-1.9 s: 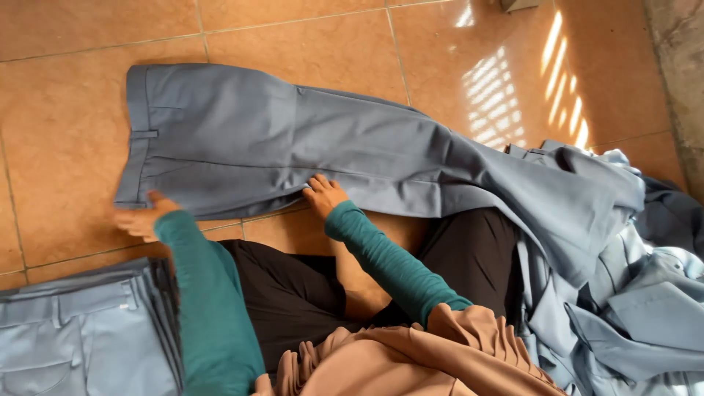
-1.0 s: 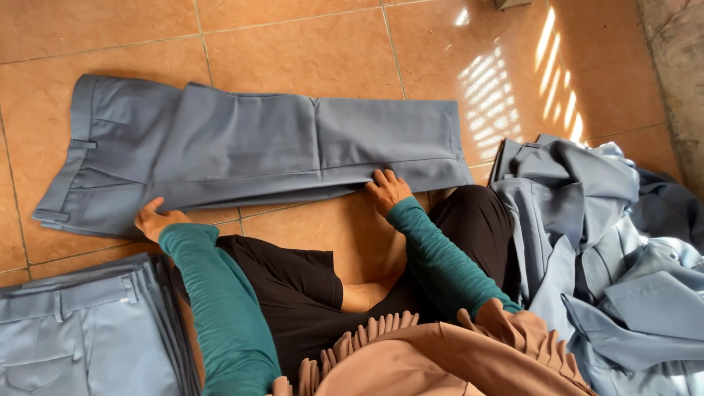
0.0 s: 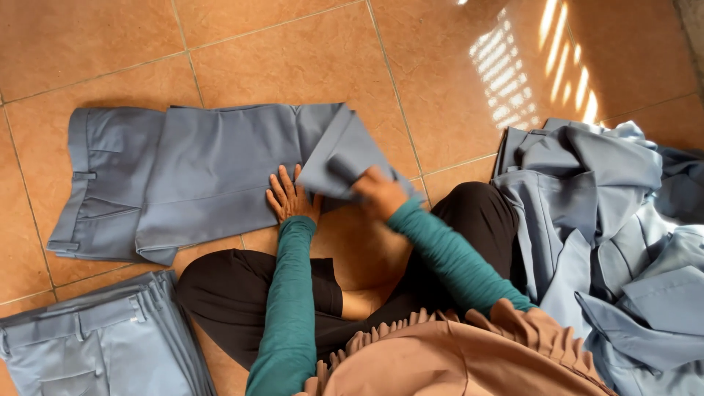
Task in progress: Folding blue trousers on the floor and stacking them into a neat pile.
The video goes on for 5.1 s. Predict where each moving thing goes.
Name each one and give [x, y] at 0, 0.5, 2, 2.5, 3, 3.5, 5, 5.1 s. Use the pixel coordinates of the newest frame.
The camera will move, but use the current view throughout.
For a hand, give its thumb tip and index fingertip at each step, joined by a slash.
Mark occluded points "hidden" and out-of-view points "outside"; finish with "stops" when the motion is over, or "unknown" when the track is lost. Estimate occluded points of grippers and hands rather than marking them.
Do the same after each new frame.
blue-grey trousers: [225, 174] [263, 162] [284, 165] [289, 157] [270, 156] [283, 154] [354, 146] [354, 146]
left hand: [321, 192]/[296, 167] [324, 189]/[300, 166] [277, 110]/[272, 111] [270, 107]/[267, 103] [305, 208]/[301, 199] [305, 208]/[301, 206] [414, 185]/[402, 160] [415, 181]/[406, 160]
right hand: [360, 194]/[357, 190] [452, 114]/[463, 101] [435, 159]/[440, 152] [441, 146]/[444, 140] [438, 140]/[444, 135] [441, 134]/[448, 132] [526, 107]/[514, 90] [512, 109]/[498, 95]

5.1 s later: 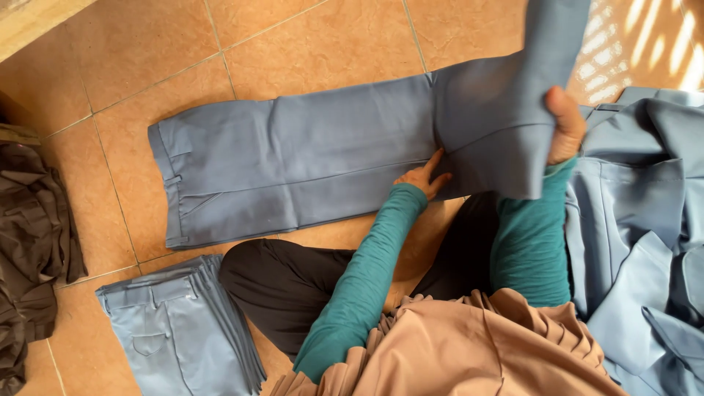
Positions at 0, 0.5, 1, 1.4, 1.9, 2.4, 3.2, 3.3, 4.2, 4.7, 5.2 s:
blue-grey trousers: [368, 148] [304, 158] [293, 160] [287, 169] [286, 163] [290, 164] [322, 165] [339, 175] [335, 184] [377, 167] [372, 169]
left hand: [449, 176]/[439, 151] [276, 165]/[299, 166] [300, 186]/[282, 170] [361, 173]/[354, 151] [359, 141]/[353, 118] [313, 166]/[293, 147] [354, 188]/[350, 172] [365, 198]/[362, 182] [424, 248]/[431, 238] [345, 214]/[326, 197] [351, 200]/[337, 179]
right hand: [556, 98]/[538, 77] [370, 160]/[367, 134] [433, 145]/[431, 118] [355, 173]/[352, 150] [360, 139]/[357, 115] [422, 110]/[427, 80] [466, 154]/[475, 144] [477, 149]/[496, 135] [383, 230]/[367, 207] [425, 209]/[418, 187] [395, 207]/[386, 188]

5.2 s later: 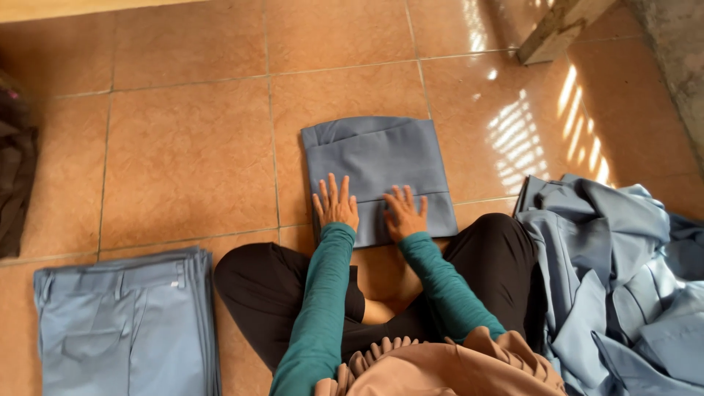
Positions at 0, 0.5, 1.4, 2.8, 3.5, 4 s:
blue-grey trousers: [377, 176] [366, 166] [359, 153] [358, 159] [376, 162] [382, 171]
left hand: [352, 198]/[345, 178] [354, 198]/[340, 181] [349, 190]/[338, 170] [350, 192]/[341, 174] [346, 196]/[321, 178] [352, 207]/[331, 207]
right hand: [386, 213]/[384, 194] [417, 167]/[428, 152] [399, 95]/[398, 91] [409, 169]/[418, 149] [425, 170]/[437, 153] [421, 239]/[411, 196]

